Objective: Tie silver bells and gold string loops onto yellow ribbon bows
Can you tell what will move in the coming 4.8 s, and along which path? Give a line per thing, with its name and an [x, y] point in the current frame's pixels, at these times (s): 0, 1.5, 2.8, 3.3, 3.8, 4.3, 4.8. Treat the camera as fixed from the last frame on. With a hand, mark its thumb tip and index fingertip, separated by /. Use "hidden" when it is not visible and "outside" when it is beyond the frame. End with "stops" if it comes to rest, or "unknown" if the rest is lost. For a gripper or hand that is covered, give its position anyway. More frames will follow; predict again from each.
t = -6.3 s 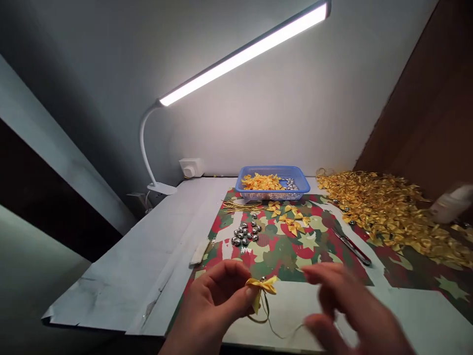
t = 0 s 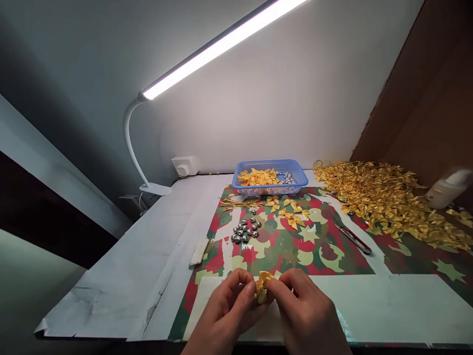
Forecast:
yellow ribbon bow with silver bell and gold loop: [262, 287] [262, 280] [254, 290] [252, 296] [260, 297] [259, 305] [267, 316]
left hand: [259, 277]/[255, 296] [271, 288]/[270, 306] [199, 295]/[202, 277] [192, 284]/[188, 277] [222, 302]/[213, 333] [251, 279]/[246, 263] [256, 327]/[258, 295]
right hand: [281, 289]/[267, 291] [270, 299]/[259, 304] [291, 273]/[276, 260] [299, 277]/[283, 268] [302, 268]/[287, 258] [306, 272]/[287, 255] [320, 265]/[301, 241]

